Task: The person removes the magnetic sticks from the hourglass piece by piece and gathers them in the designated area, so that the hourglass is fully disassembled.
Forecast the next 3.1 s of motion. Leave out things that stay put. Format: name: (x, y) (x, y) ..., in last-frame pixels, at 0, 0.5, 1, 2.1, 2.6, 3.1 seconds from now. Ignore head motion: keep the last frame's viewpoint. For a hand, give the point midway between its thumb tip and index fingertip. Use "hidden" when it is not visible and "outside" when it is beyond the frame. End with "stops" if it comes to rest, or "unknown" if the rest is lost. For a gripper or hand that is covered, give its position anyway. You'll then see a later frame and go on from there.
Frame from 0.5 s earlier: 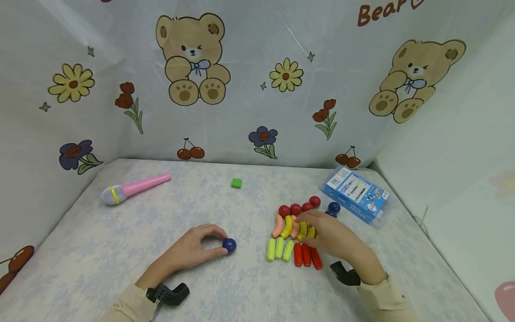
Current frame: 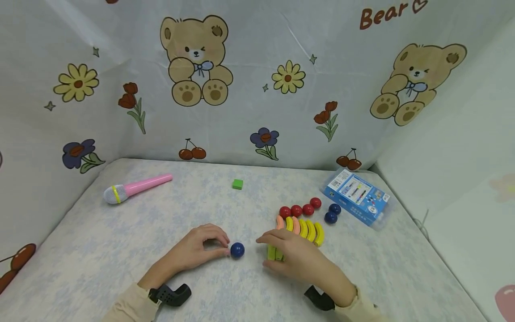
dark blue magnetic ball: (237, 250) (244, 255) (246, 264) (308, 210) (343, 212) (340, 218)
right hand: (264, 256) (249, 263) (246, 267) (309, 212) (344, 214) (343, 220)

